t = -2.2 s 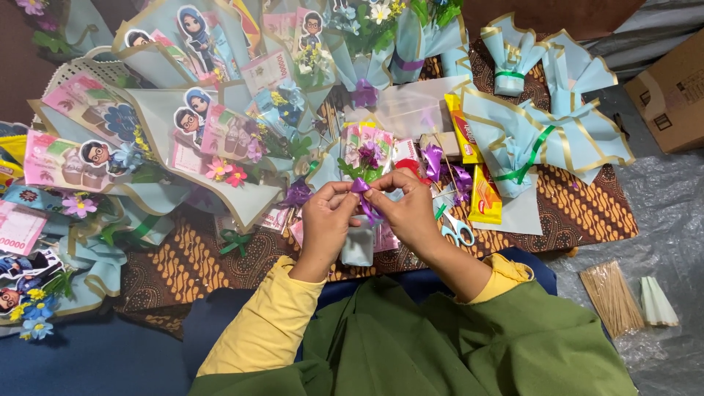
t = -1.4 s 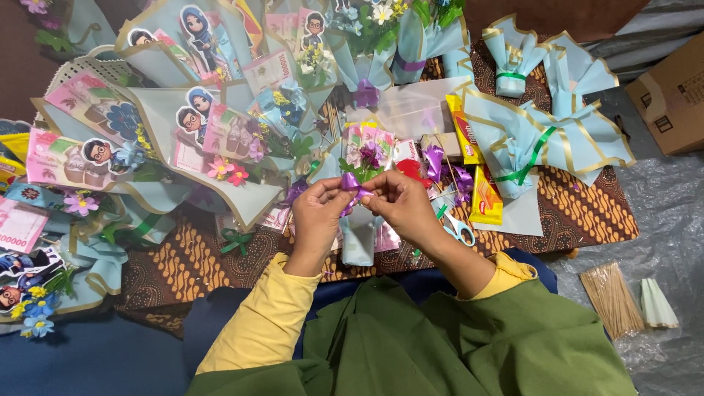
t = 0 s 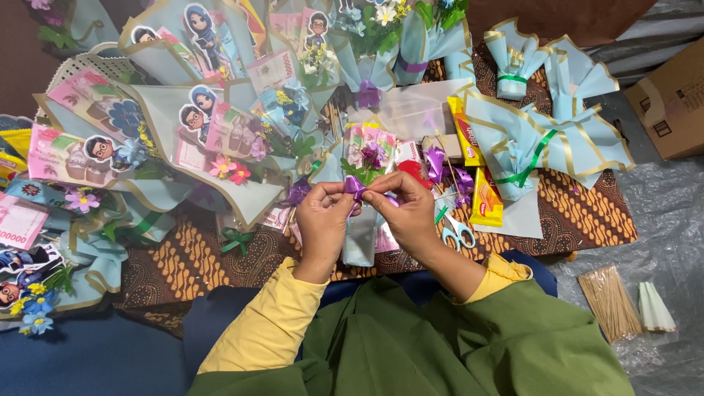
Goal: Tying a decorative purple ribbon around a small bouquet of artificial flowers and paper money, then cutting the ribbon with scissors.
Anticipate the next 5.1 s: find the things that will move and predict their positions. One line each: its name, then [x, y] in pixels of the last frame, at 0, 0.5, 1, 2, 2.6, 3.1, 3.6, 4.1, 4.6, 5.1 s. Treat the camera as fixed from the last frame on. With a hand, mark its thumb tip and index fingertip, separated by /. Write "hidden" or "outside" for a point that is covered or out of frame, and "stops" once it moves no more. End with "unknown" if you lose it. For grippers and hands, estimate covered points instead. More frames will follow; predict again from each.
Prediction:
purple satin ribbon bow: [355, 189] [356, 188] [362, 188] [365, 197] [371, 198] [360, 196] [362, 199] [367, 202] stops
left hand: [357, 187]/[351, 188] [359, 191]/[352, 188] [365, 191]/[356, 186] [360, 185]/[359, 177] [371, 195]/[365, 181] [358, 192]/[352, 180] [357, 182]/[360, 188] [360, 191]/[361, 189] [357, 201]/[362, 200] [358, 206]/[361, 202]
right hand: [363, 193]/[373, 189] [363, 191]/[373, 193] [366, 191]/[374, 189] [366, 189]/[370, 190] [370, 188]/[374, 191] [363, 194]/[364, 187] [364, 194]/[368, 194] [366, 194]/[369, 193] [362, 203]/[368, 201] [363, 203]/[368, 203]

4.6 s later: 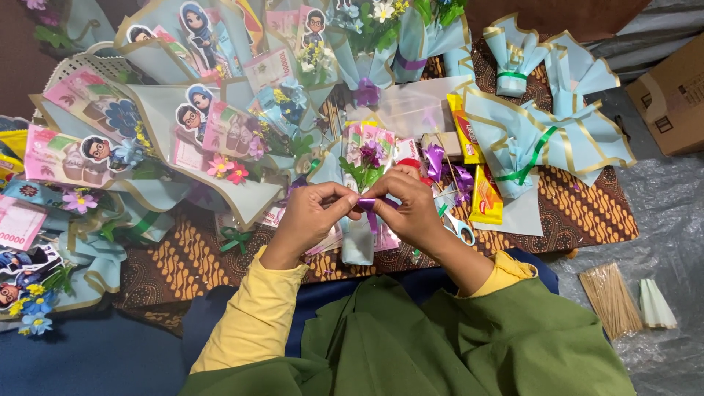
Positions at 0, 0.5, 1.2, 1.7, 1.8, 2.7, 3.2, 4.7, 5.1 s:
purple satin ribbon bow: [367, 206] [366, 204] [362, 203] [360, 192] [364, 194] [365, 207] [350, 192] [345, 197] [341, 195]
left hand: [355, 198]/[361, 198] [357, 203]/[360, 199] [349, 199]/[349, 200] [371, 196]/[362, 182] [363, 189]/[359, 178] [365, 199]/[364, 193] [349, 189]/[348, 185] [342, 181]/[341, 188] [335, 181]/[332, 190]
right hand: [361, 200]/[366, 199] [362, 200]/[366, 200] [354, 207]/[356, 197] [367, 188]/[364, 181] [370, 182]/[361, 178] [361, 191]/[365, 185] [357, 203]/[366, 191] [359, 206]/[352, 198] [364, 209]/[354, 195]

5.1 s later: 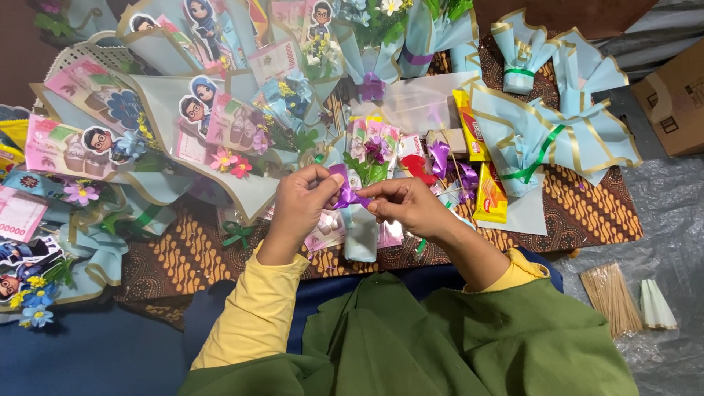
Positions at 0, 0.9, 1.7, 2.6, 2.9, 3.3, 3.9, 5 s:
purple satin ribbon bow: [345, 192] [371, 187] [363, 182] [359, 191] [366, 180] [369, 179] [367, 183] [373, 206]
left hand: [340, 178]/[337, 187] [364, 189]/[364, 175] [369, 186]/[364, 171] [357, 179]/[355, 178] [361, 193]/[356, 169] [371, 189]/[363, 161] [369, 188]/[360, 166] [369, 205]/[373, 194]
right hand: [368, 207]/[358, 193] [378, 177]/[374, 182] [367, 191]/[374, 177] [366, 194]/[369, 190] [373, 184]/[376, 184] [374, 187]/[382, 163] [372, 192]/[373, 185] [379, 203]/[381, 199]

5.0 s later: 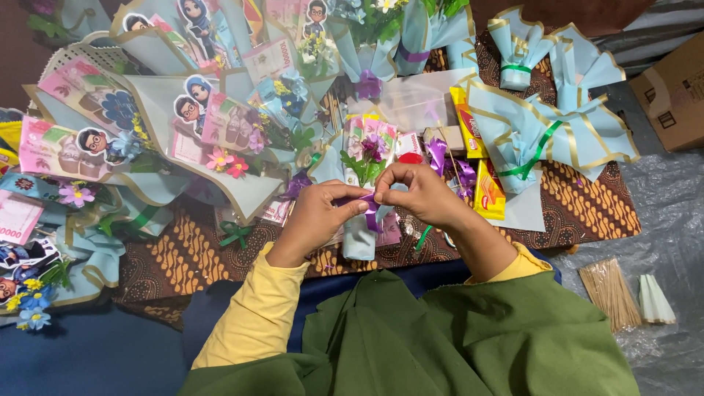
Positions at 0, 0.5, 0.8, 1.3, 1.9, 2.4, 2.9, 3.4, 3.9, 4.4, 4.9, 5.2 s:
purple satin ribbon bow: [370, 205] [369, 206] [367, 208] [368, 195] [360, 186] [363, 193] [348, 175] [358, 181] stops
left hand: [366, 203]/[369, 192] [372, 199]/[371, 190] [368, 195]/[369, 195] [368, 202]/[367, 196] [365, 185]/[360, 183] [372, 203]/[364, 190] [347, 169]/[339, 171] [354, 180]/[346, 178] [343, 172]/[344, 168] [346, 174]/[342, 170] [345, 175]/[344, 175] [344, 173]/[346, 180]
right hand: [376, 201]/[378, 198] [374, 200]/[380, 197] [373, 200]/[378, 196] [375, 178]/[375, 178] [372, 196]/[369, 186] [374, 195]/[371, 191] [362, 189]/[361, 189] [349, 203]/[355, 210] [357, 197]/[359, 207] [357, 193]/[356, 186] [361, 185]/[368, 189] [363, 182]/[372, 188]

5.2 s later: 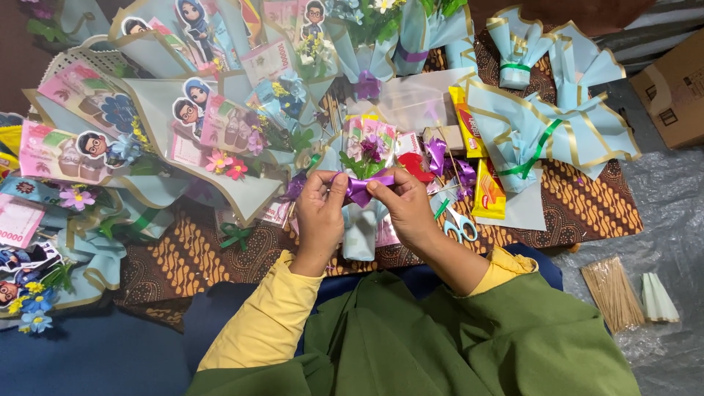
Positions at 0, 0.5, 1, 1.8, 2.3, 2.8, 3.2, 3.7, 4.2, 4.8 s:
left hand: [342, 175]/[345, 181] [336, 172]/[336, 174] [343, 185]/[345, 164] [346, 178]/[349, 171] [341, 179]/[347, 163] [351, 182]/[350, 170] [358, 181]/[357, 175] [373, 200]/[364, 173] [358, 184]/[352, 173] [351, 182]/[346, 177]
right hand: [362, 183]/[371, 189] [355, 195]/[363, 194] [368, 189]/[374, 188] [362, 191]/[368, 181] [365, 193]/[370, 183] [365, 191]/[380, 176] [367, 197]/[372, 170] [367, 191]/[376, 170] [364, 190]/[366, 182] [374, 178]/[373, 176]

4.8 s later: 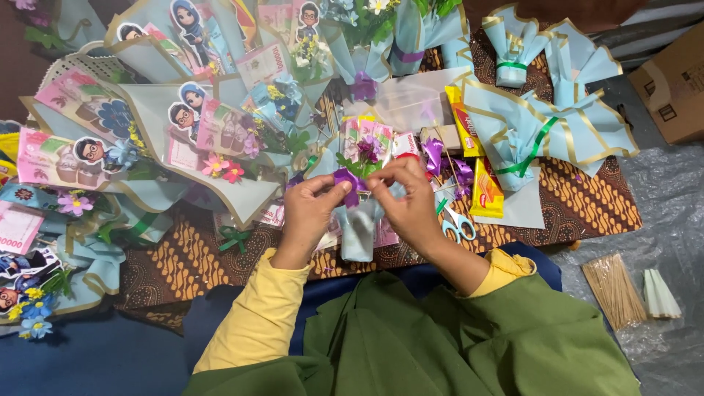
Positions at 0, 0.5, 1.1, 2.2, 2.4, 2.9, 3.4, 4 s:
purple satin ribbon bow: [349, 184] [367, 197] [372, 200] [364, 207] [370, 205] [357, 180] stops
left hand: [349, 182]/[344, 177] [367, 197]/[360, 175] [368, 196]/[366, 186] [364, 190]/[370, 194] [362, 193]/[367, 197] [353, 182]/[348, 175] [365, 193]/[360, 185] [358, 184]/[356, 183]
right hand: [371, 178]/[370, 177] [371, 177]/[372, 179] [374, 176]/[374, 176] [371, 194]/[374, 186] [374, 186]/[379, 183] [356, 191]/[360, 185] [361, 194]/[367, 187] [365, 197]/[367, 186]

